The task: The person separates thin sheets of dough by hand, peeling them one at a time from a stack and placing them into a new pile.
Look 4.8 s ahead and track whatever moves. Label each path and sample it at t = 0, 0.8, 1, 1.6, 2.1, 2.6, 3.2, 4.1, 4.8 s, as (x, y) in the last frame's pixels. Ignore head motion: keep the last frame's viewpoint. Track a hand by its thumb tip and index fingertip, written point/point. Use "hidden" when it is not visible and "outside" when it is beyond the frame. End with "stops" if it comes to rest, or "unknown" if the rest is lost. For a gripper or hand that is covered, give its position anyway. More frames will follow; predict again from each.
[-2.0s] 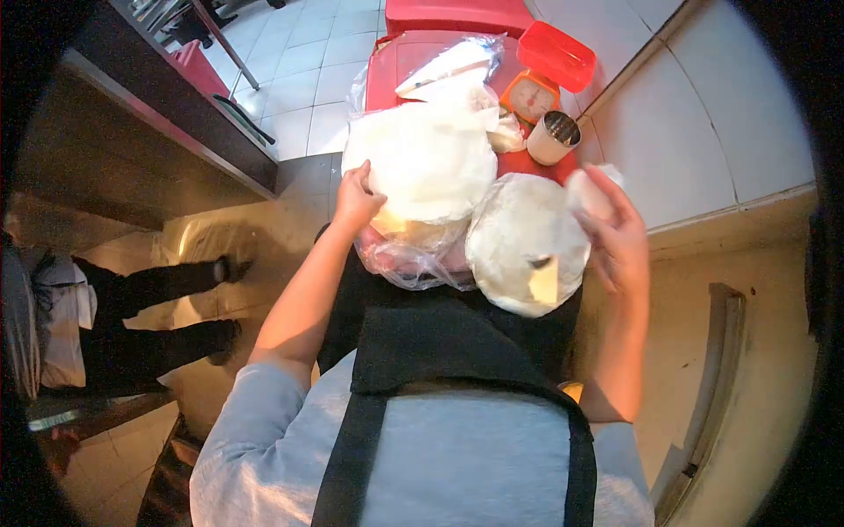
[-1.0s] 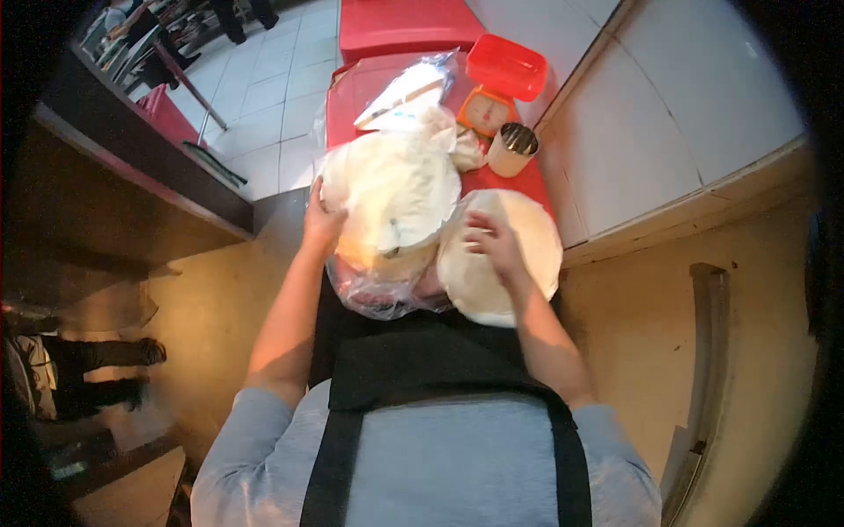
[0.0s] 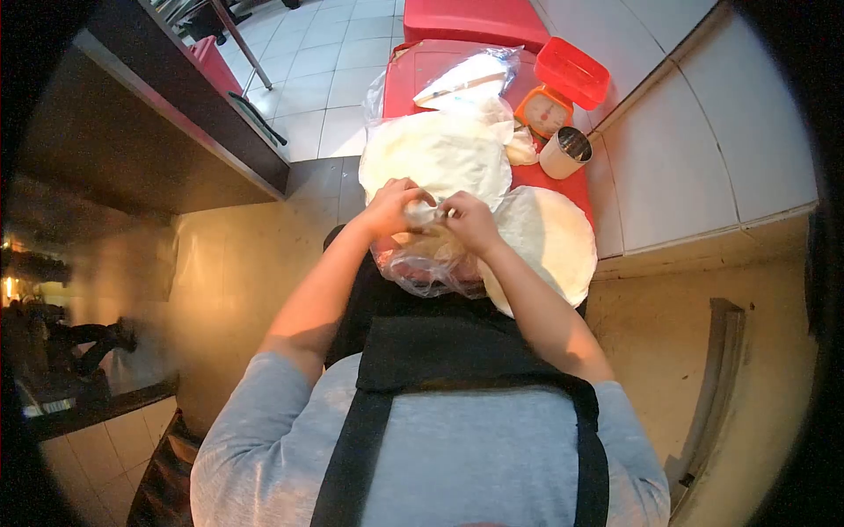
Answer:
small dark leaf scrap: (438, 215) (459, 216) (462, 220) hidden hidden hidden hidden hidden hidden
left hand: (424, 224)/(429, 204) (432, 193)/(433, 194) (429, 185)/(430, 187) (423, 246)/(436, 229) (501, 253)/(511, 242) (557, 310)/(571, 273) (577, 254)/(572, 250) (568, 285)/(570, 274) (569, 282)/(566, 274)
right hand: (439, 218)/(439, 213) (467, 233)/(473, 232) (472, 243)/(479, 241) (560, 157)/(569, 149) (587, 278)/(597, 276) (600, 276)/(593, 269) (588, 275)/(587, 261) (592, 290)/(586, 284) (574, 290)/(577, 276)

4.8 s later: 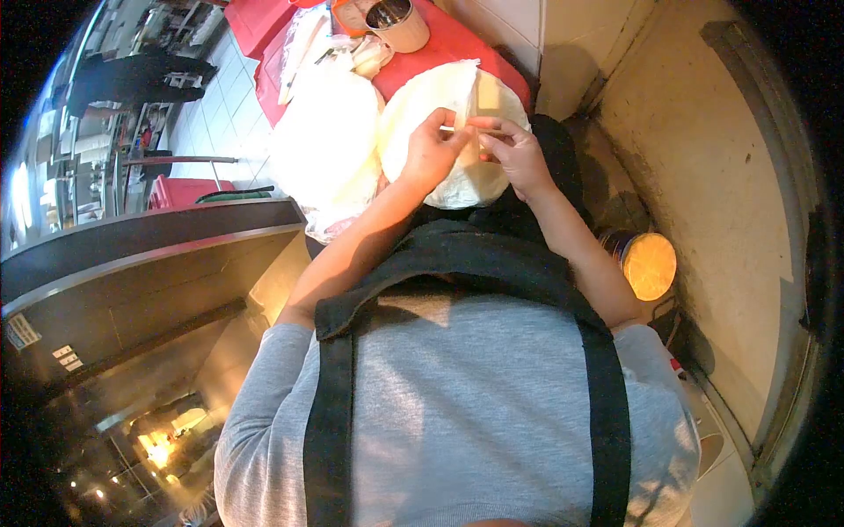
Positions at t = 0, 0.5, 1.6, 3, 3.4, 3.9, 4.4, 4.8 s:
thin round dough sheet: (439, 132) (437, 130) (438, 130) (426, 127) (327, 145) stops
left hand: (471, 133)/(465, 127) (459, 138)/(460, 131) (475, 163)/(470, 135) (323, 146)/(345, 135) (418, 139)/(445, 122) (474, 136)/(459, 125) (493, 157)/(468, 128) (468, 144)/(460, 128)
right hand: (480, 138)/(473, 121) (472, 146)/(472, 126) (473, 137)/(479, 145) (526, 90)/(476, 90) (488, 138)/(481, 126) stops

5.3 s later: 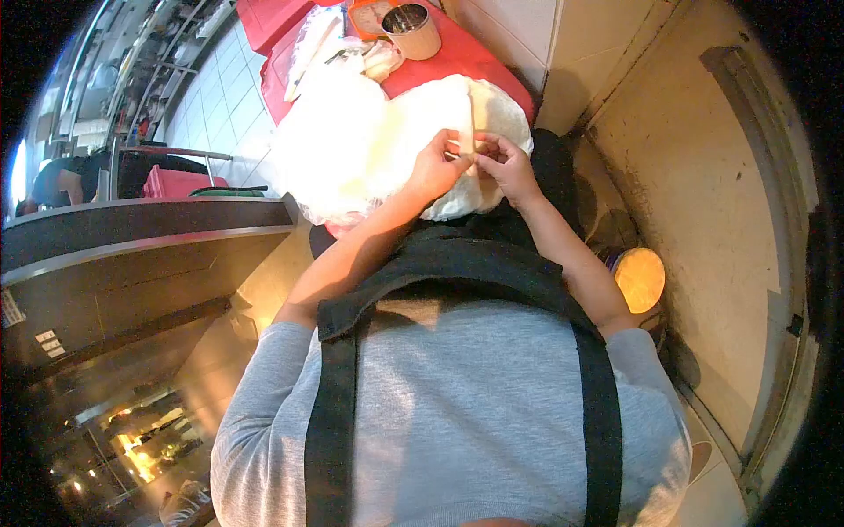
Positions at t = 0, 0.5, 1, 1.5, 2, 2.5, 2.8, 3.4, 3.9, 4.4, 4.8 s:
thin round dough sheet: (433, 146) (436, 147) (437, 149) (435, 148) (430, 149) (419, 149) (416, 149) (414, 150) (419, 148) (423, 152) (414, 161)
left hand: (473, 156)/(464, 143) (461, 139)/(465, 129) (460, 153)/(464, 132) (464, 147)/(461, 136) (453, 145)/(444, 134) (439, 140)/(431, 133) (431, 138)/(429, 138) (427, 139)/(432, 140) (427, 143)/(434, 139) (413, 129)/(403, 117) (400, 134)/(396, 114)
right hand: (473, 157)/(475, 138) (476, 147)/(476, 136) (472, 152)/(472, 139) (471, 130)/(469, 130) (456, 133)/(457, 139) (441, 138)/(439, 142) (436, 147)/(437, 145) (432, 146)/(439, 146) (434, 131)/(445, 127) (429, 139)/(438, 135) (405, 137)/(408, 125)

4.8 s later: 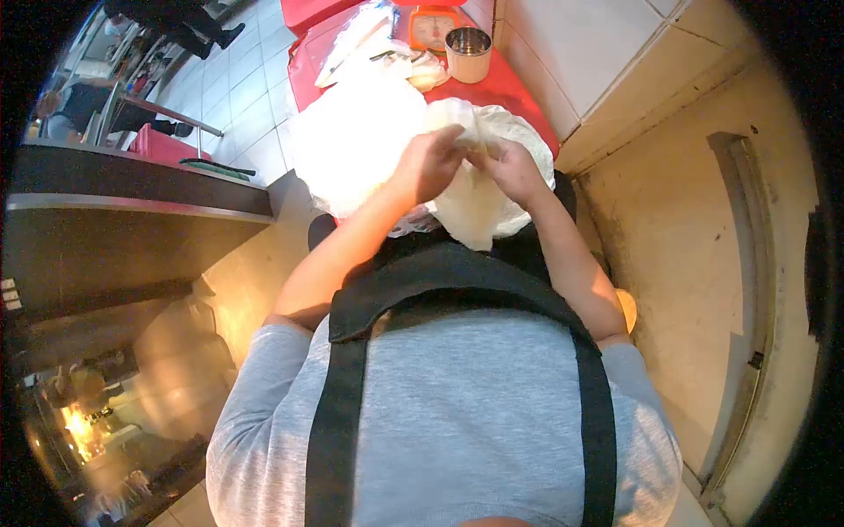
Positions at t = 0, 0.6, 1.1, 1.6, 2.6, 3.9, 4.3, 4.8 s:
thin round dough sheet: (467, 179) (475, 188) (467, 186) (474, 187) (478, 192) (420, 170) (370, 179) (246, 215)
thin round dough sheet: hidden hidden hidden hidden hidden (500, 152) (494, 176) (480, 159)
left hand: (461, 150)/(459, 131) (485, 178)/(476, 176) (463, 166)/(455, 158) (468, 159)/(468, 154) (465, 165)/(467, 154) (343, 146)/(341, 149) (284, 181)/(292, 183) (199, 231)/(208, 214)
right hand: (468, 155)/(466, 144) (489, 192)/(490, 183) (485, 166)/(491, 161) (483, 157)/(491, 148) (482, 153)/(488, 138) (533, 115)/(533, 113) (550, 137)/(548, 134) (535, 115)/(523, 108)

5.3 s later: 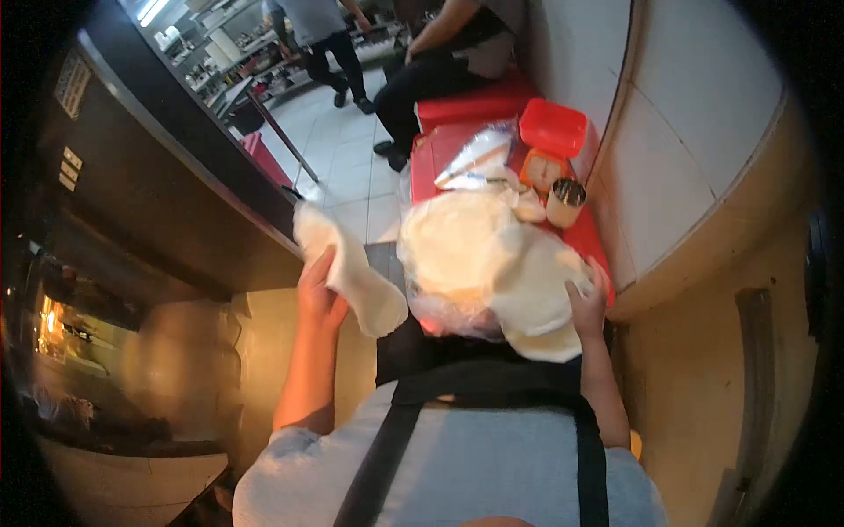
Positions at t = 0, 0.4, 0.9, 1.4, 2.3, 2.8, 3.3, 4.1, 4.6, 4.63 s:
thin round dough sheet: (351, 271) (460, 247) stops
thin round dough sheet: (538, 281) (544, 287) (544, 287) (528, 286) (529, 289) (531, 299) (530, 298) (521, 321) (520, 328) (519, 328)
left hand: (332, 251)/(341, 235) (507, 256)/(520, 255) (510, 301)/(516, 282) (512, 327)/(520, 320) (536, 318)/(534, 313) (534, 307)/(533, 293) (530, 294)/(528, 292) (519, 296)/(517, 291) (530, 306)/(529, 302) (526, 303)/(525, 300)
right hand: (567, 284)/(591, 258) (576, 295)/(548, 294) (571, 298)/(549, 299) (550, 322)/(552, 314) (546, 319)/(542, 319) (542, 325)/(540, 323) (558, 307)/(552, 310) (546, 311)/(548, 303) stops

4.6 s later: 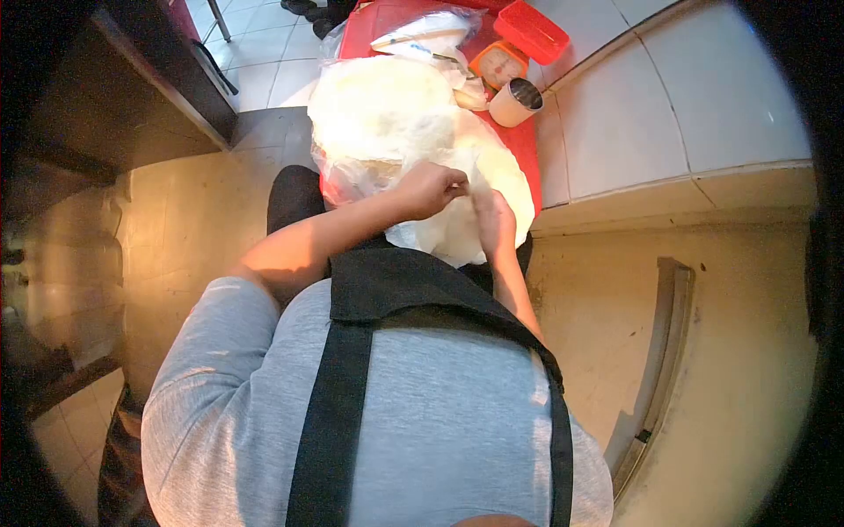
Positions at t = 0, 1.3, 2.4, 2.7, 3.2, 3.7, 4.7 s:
thin round dough sheet: (443, 216) (446, 215) (454, 208) (455, 208) (452, 207) (452, 210) (467, 191)
left hand: (460, 189)/(458, 186) (464, 183)/(455, 168) (459, 166)/(451, 161) (453, 164)/(447, 159) (442, 177)/(436, 172) (455, 173)/(449, 168) (446, 151)/(437, 148)
right hand: (480, 197)/(481, 192) (491, 193)/(491, 191) (480, 190)/(483, 191) (486, 190)/(487, 190) (487, 197)/(489, 192) (477, 186)/(479, 181) (517, 186)/(519, 184)

